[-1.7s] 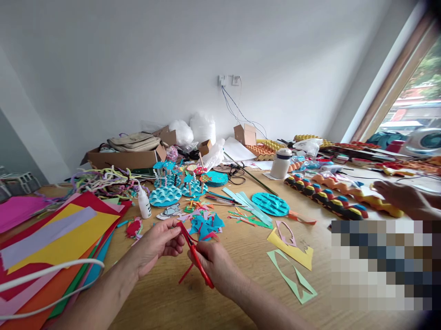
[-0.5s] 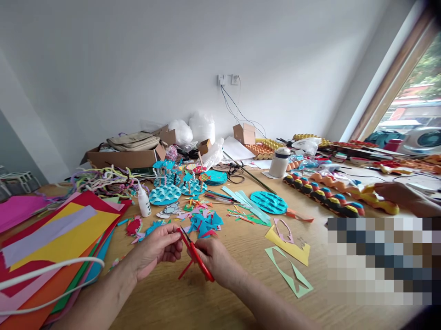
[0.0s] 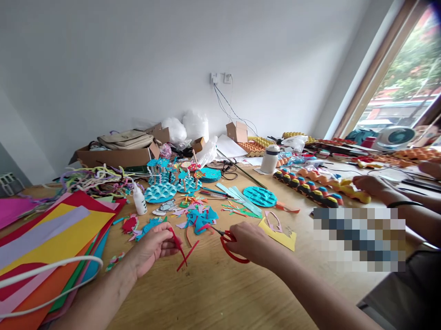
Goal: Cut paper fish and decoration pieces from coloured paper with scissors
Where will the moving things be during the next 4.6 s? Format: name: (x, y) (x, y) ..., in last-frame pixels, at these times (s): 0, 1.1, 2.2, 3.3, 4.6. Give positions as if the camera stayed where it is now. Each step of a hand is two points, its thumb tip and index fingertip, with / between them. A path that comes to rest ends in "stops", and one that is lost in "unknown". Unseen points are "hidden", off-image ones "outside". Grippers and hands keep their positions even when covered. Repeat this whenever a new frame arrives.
red-handled scissors: (229, 241) (248, 257) stops
bunch of red paper strips: (177, 243) (167, 244) (167, 248) (172, 237) (174, 240)
left hand: (179, 234)/(174, 234) (169, 242)/(167, 242) (170, 232)/(170, 232) (176, 228)/(178, 226) (176, 223)/(173, 222)
right hand: (228, 239)/(235, 244) (190, 238)/(188, 237) (203, 250)/(202, 252) (183, 243)/(180, 241) (171, 254)/(176, 248)

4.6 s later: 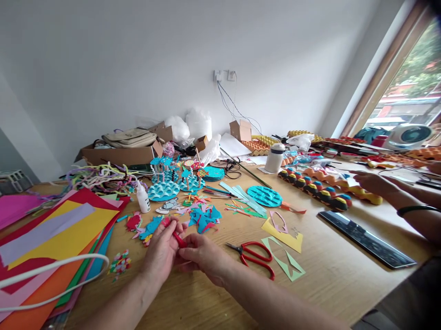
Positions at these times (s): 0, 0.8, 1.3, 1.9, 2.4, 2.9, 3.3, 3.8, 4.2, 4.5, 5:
bunch of red paper strips: (178, 239) (189, 242) (210, 227) (253, 209) (251, 209) stops
green paper rectangle: (254, 213) (254, 213) (254, 213) (254, 213) (254, 213) (254, 213) (254, 213) (254, 213) (259, 210) (258, 206) (260, 202)
left hand: (179, 222)/(177, 221) (190, 234)/(187, 236) (197, 235)/(194, 235) (198, 259)/(196, 260) (197, 258)/(195, 260) (197, 256)/(195, 260) (198, 257)/(195, 260) (197, 256)/(195, 260) (198, 254)/(194, 257) stops
right hand: (175, 254)/(180, 247) (194, 246)/(191, 252) (222, 229)/(218, 237) (249, 206)/(250, 202) unknown

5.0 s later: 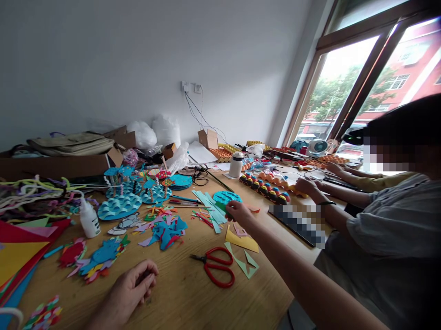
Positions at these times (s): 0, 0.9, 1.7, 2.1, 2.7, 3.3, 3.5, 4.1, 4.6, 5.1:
green paper rectangle: (222, 207) hidden hidden hidden (214, 212) (176, 210) (168, 230) (156, 250) (157, 266) (155, 268)
left hand: (161, 275)/(157, 279) (192, 224)/(201, 216) (210, 216)/(211, 209) (208, 217)/(209, 211) (207, 218)/(214, 218) (182, 199)/(191, 196) (168, 207)/(183, 206) (165, 257)/(162, 265) (166, 263)/(165, 263) (167, 270)/(167, 272)
right hand: (226, 208)/(224, 211) (220, 221)/(211, 220) (222, 215)/(220, 218) (226, 213)/(223, 215) (219, 219)/(217, 219) (214, 217)/(208, 220) (185, 231)/(179, 231) (156, 266)/(164, 275) (229, 268)/(225, 268) (220, 263)/(217, 266)

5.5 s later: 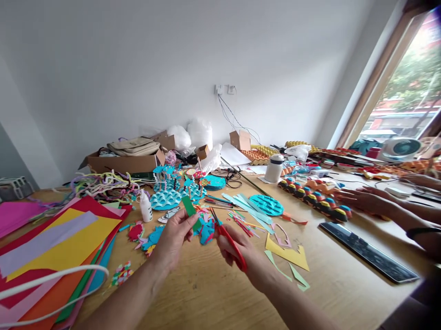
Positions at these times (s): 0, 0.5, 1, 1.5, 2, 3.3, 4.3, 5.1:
red-handled scissors: (229, 242) (216, 228) (212, 239) (206, 247) (207, 248) (207, 247) (206, 247) (206, 250)
green paper rectangle: (192, 214) (195, 215) (183, 204) (186, 207) (188, 209) (188, 211) (191, 214) (191, 218)
left hand: (200, 216)/(199, 218) (201, 222)/(200, 226) (191, 215)/(190, 218) (195, 217)/(195, 216) (196, 218)/(199, 214) (193, 216)/(191, 218) (195, 217)/(194, 222) (196, 220)/(193, 228)
right hand: (217, 236)/(217, 240) (199, 226)/(207, 222) (200, 229)/(204, 240) (197, 238)/(200, 252) (197, 238)/(201, 253) (196, 238)/(205, 252) (196, 236)/(205, 252) (196, 240)/(198, 255)

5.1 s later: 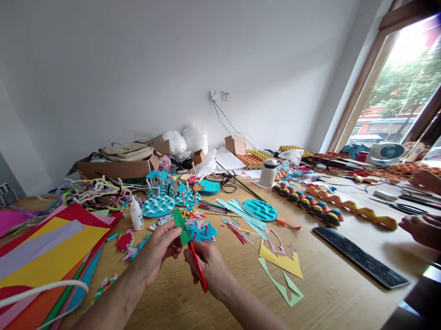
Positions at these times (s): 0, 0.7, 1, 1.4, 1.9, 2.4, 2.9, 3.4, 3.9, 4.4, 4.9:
red-handled scissors: (196, 260) (195, 262) (195, 261) (195, 262) (197, 262) (196, 261) (195, 275) (196, 300) (198, 309) (202, 318) (212, 314)
green paper rectangle: (181, 226) (181, 229) (182, 230) (182, 231) (185, 234) (185, 234) (181, 247) (182, 269) (185, 282) (189, 292) (188, 303)
left hand: (186, 228)/(183, 236) (187, 231)/(182, 237) (188, 232)/(183, 239) (188, 232)/(185, 239) (189, 236)/(186, 242) (187, 228)/(185, 238) (183, 235)/(179, 241) (184, 254)/(182, 262) (187, 264)/(184, 275) (191, 274)/(187, 289) (191, 281)/(187, 298)
right hand: (186, 249)/(188, 265) (181, 248)/(188, 267) (183, 249)/(189, 266) (184, 249)/(187, 266) (187, 249)/(188, 265) (187, 250)/(188, 264) (184, 261)/(186, 279) (186, 283)/(186, 303) (184, 287)/(184, 309) (187, 292)/(182, 318) (192, 314)/(201, 313)

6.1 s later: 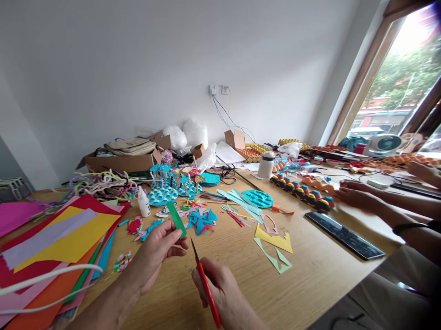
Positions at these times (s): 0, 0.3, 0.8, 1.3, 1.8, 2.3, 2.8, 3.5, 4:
red-handled scissors: (205, 284) (201, 282) (200, 279) stops
green paper rectangle: (176, 219) (179, 222) (180, 225) (182, 227) (184, 230) (186, 234) (187, 236) (188, 241) (190, 245)
left hand: (186, 229)/(185, 235) (188, 233)/(188, 238) (189, 237)/(189, 243) (188, 232)/(189, 238) (191, 234)/(193, 239) (192, 239)/(190, 247) (192, 239)/(191, 247) (192, 237)/(192, 243) (193, 240)/(192, 246)
right hand: (195, 270)/(200, 286) (192, 267)/(198, 284) (191, 262)/(197, 281) (191, 262)/(197, 282) (191, 258)/(197, 280) (190, 259)/(193, 280) stops

